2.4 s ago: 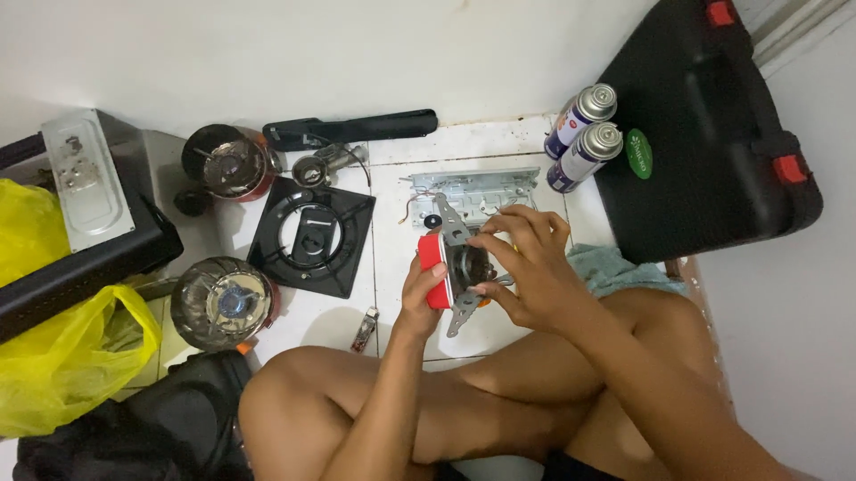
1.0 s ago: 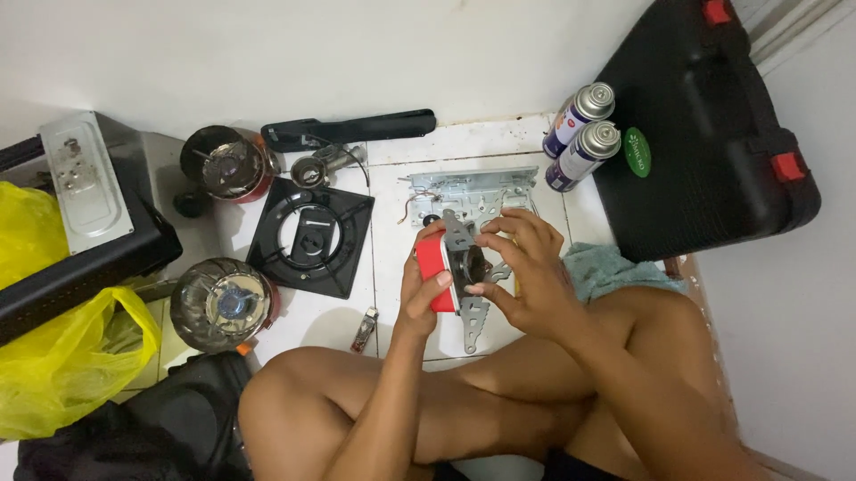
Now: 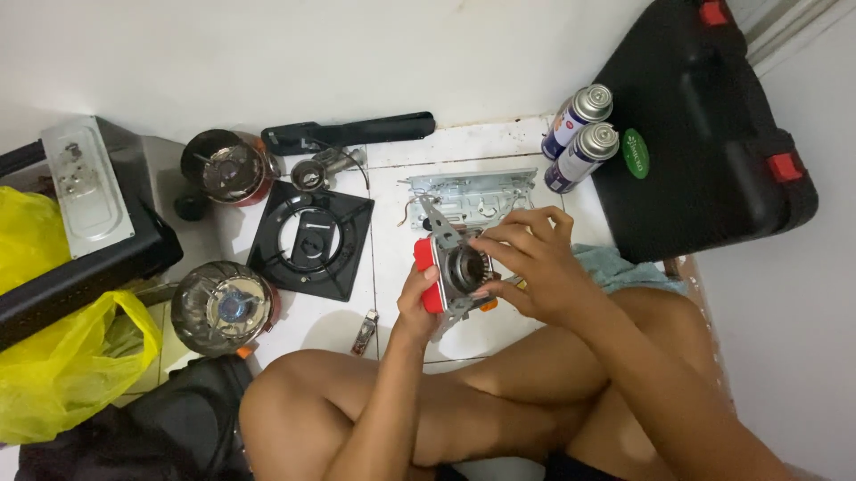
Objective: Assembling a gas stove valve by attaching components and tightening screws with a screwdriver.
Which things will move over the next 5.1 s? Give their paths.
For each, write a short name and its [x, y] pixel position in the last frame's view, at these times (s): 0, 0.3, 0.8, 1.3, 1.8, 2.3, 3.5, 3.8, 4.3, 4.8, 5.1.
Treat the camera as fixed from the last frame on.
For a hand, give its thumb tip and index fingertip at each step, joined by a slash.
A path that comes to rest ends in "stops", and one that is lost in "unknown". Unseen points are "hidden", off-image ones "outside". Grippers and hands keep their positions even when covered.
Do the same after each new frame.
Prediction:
left hand: [433, 272]/[454, 233] [431, 274]/[454, 235] [429, 268]/[449, 227] [434, 270]/[454, 225] [434, 267]/[460, 228] [431, 277]/[450, 238] [433, 279]/[441, 225] [435, 280]/[439, 223] [433, 279]/[437, 219] [436, 277]/[430, 217] [435, 277]/[429, 216]
right hand: [473, 290]/[470, 241] [469, 301]/[467, 225] [529, 249]/[510, 202] [519, 229]/[522, 238] [473, 288]/[461, 244] [466, 289]/[462, 244] [469, 284]/[462, 232] [466, 286]/[462, 222] [463, 287]/[468, 230] [464, 286]/[476, 229] [466, 291]/[477, 237]

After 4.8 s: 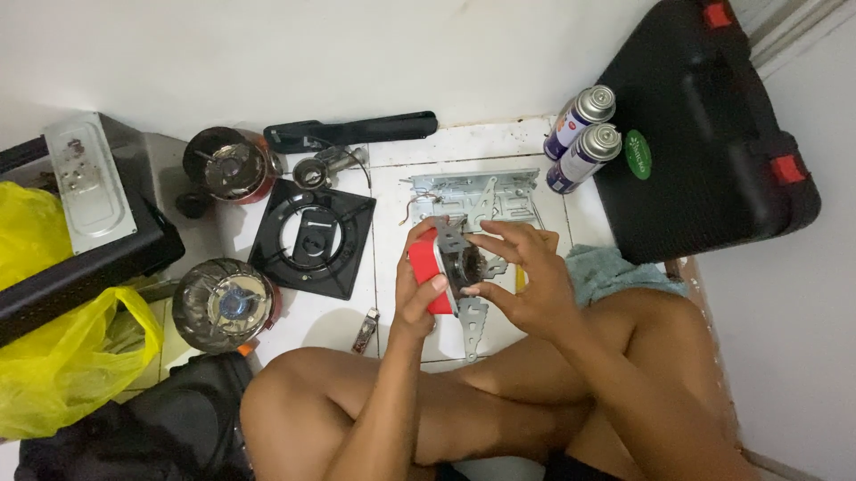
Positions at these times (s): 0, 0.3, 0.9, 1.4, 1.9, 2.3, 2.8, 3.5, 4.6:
red mini camping stove with folding metal supports: [447, 271] [446, 272] [446, 269] [447, 269] [447, 269] [447, 268] [448, 268] [447, 268] [433, 256]
left hand: [437, 278]/[431, 218] [436, 277]/[430, 216] [437, 277]/[431, 216] [441, 278]/[434, 215] [444, 280]/[436, 215] [446, 280]/[437, 215] [447, 279]/[435, 215] [447, 281]/[434, 216] [397, 255]/[417, 227]
right hand: [465, 287]/[477, 229] [467, 292]/[478, 238] [468, 287]/[489, 225] [466, 290]/[489, 226] [466, 287]/[489, 225] [468, 288]/[490, 228] [468, 284]/[487, 225] [469, 285]/[488, 227] [526, 262]/[522, 271]

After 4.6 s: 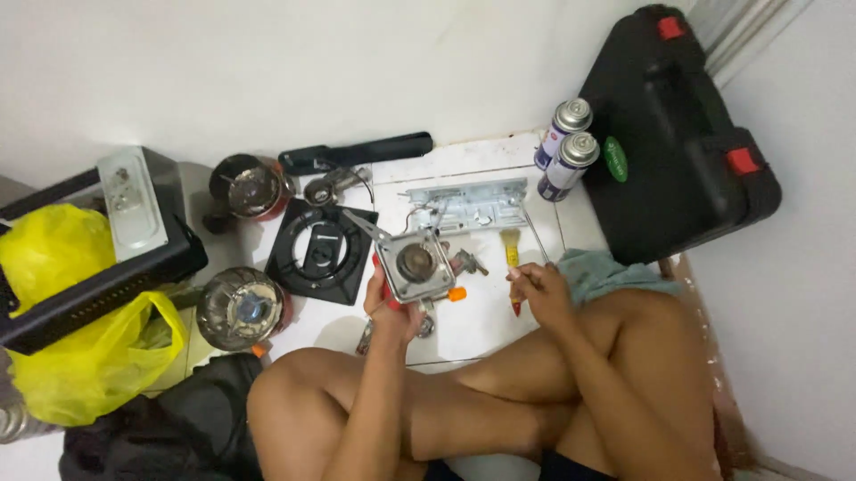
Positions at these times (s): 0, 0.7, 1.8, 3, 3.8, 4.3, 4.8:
red mini camping stove with folding metal supports: [415, 266] [456, 297] [441, 301] [429, 293] [465, 303] [479, 300] [477, 304]
left hand: [379, 265]/[400, 239] [441, 298]/[436, 272] [405, 289]/[422, 277] [392, 296]/[396, 270] [427, 282]/[447, 273] [432, 305]/[445, 254] [446, 285]/[443, 258]
right hand: [513, 271]/[510, 280] [481, 340]/[469, 310] [491, 325]/[495, 259] [469, 342]/[467, 331] [478, 327]/[515, 246] [485, 318]/[514, 251] [471, 333]/[512, 252]

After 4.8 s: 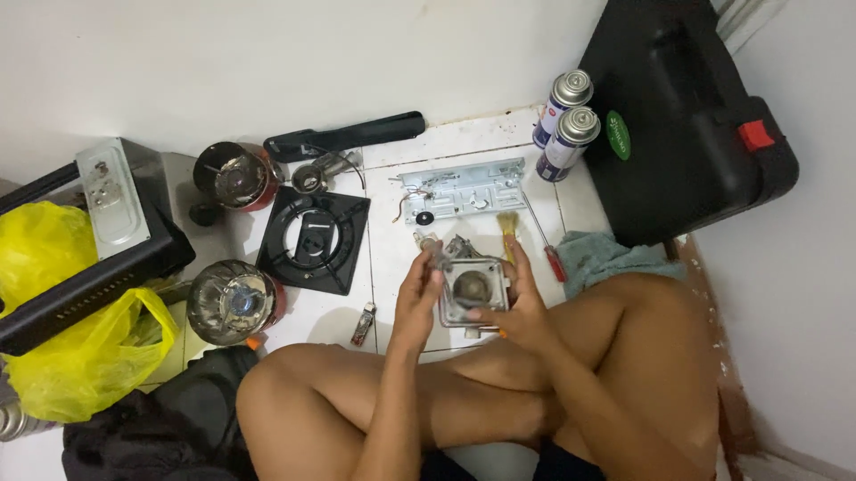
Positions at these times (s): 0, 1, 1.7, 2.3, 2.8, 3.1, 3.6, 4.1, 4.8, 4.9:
red mini camping stove with folding metal supports: [472, 290] [456, 283] [451, 285] [454, 292] [454, 293] [454, 291] [462, 287] [464, 287] [472, 275] [466, 270]
left hand: [438, 271]/[438, 244] [469, 300]/[408, 232] [439, 293]/[406, 231] [421, 264]/[448, 263] [423, 258]/[441, 248] [414, 259]/[446, 249] [474, 300]/[454, 244] [471, 300]/[450, 241] [478, 315]/[450, 241] [466, 300]/[434, 236]
right hand: [467, 319]/[511, 237] [460, 324]/[482, 258] [460, 323]/[471, 270] [461, 332]/[480, 250] [463, 336]/[474, 254] [465, 333]/[476, 257] [473, 328]/[483, 254] [477, 329]/[486, 254] [494, 304]/[501, 235] [524, 291]/[506, 231]

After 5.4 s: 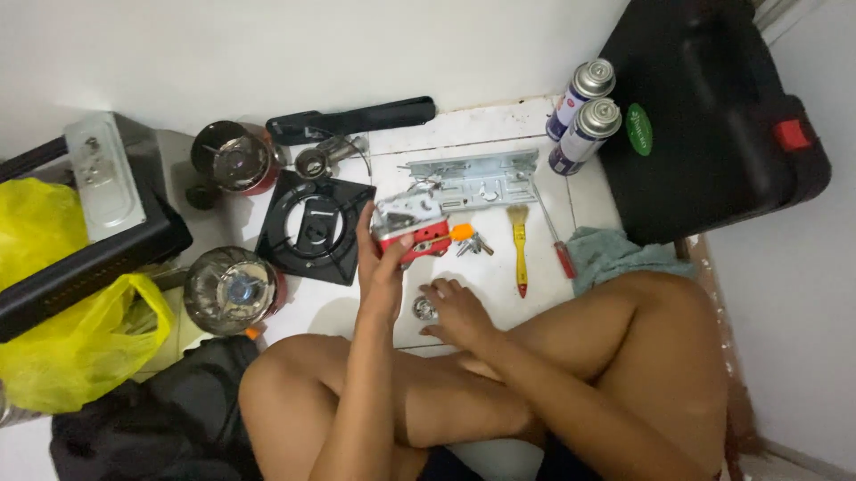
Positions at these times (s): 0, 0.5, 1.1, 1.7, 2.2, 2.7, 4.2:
red mini camping stove with folding metal supports: [411, 227] [399, 221] [397, 223] [397, 230] [410, 228] [422, 232] [455, 244]
round silver canister adapter: [424, 309] [432, 297] [448, 284] [475, 291] [475, 282] [476, 284] [461, 269]
left hand: [408, 238]/[369, 206] [392, 230]/[359, 207] [390, 231]/[357, 207] [382, 235]/[381, 211] [394, 234]/[381, 208] [406, 236]/[388, 214] [442, 260]/[421, 220]
right hand: [424, 330]/[422, 291] [435, 312]/[428, 287] [450, 310]/[443, 286] [473, 305]/[469, 278] [466, 299]/[470, 266] [455, 309]/[461, 252] [441, 293]/[457, 242]

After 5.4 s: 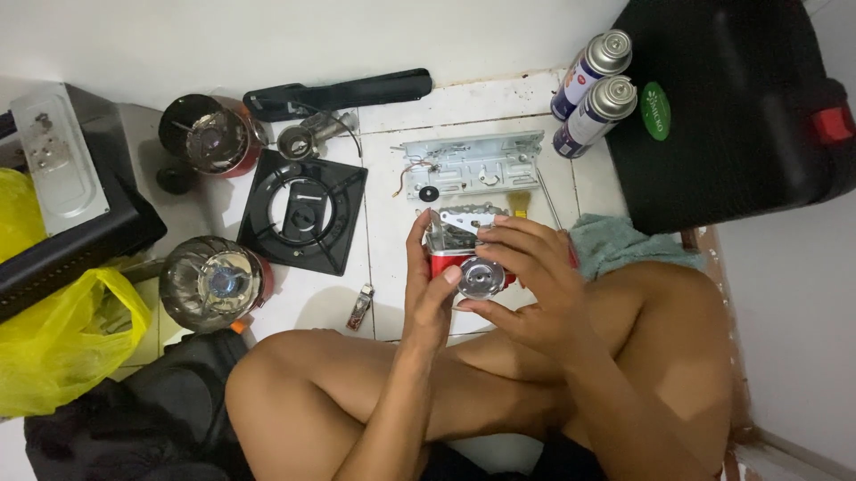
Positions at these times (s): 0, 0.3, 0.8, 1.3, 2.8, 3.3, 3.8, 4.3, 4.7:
red mini camping stove with folding metal supports: [464, 243] [463, 244] [465, 244] [464, 245] [460, 249] [457, 248] [399, 234] [414, 240] [403, 234]
round silver canister adapter: [480, 277] [477, 280] [478, 279] [478, 277] [475, 279] [469, 277] [403, 259] [421, 262] [411, 257]
left hand: [458, 270]/[428, 211] [442, 262]/[427, 212] [445, 262]/[426, 211] [446, 264]/[427, 210] [479, 291]/[421, 217] [473, 288]/[419, 219] [406, 265]/[354, 208] [423, 269]/[365, 211] [415, 262]/[359, 210]
right hand: [457, 302]/[474, 247] [453, 306]/[470, 251] [452, 302]/[475, 248] [451, 299]/[473, 244] [457, 283]/[472, 252] [449, 296]/[466, 251] [494, 283]/[488, 272] [452, 289]/[450, 290] [454, 294]/[452, 293]

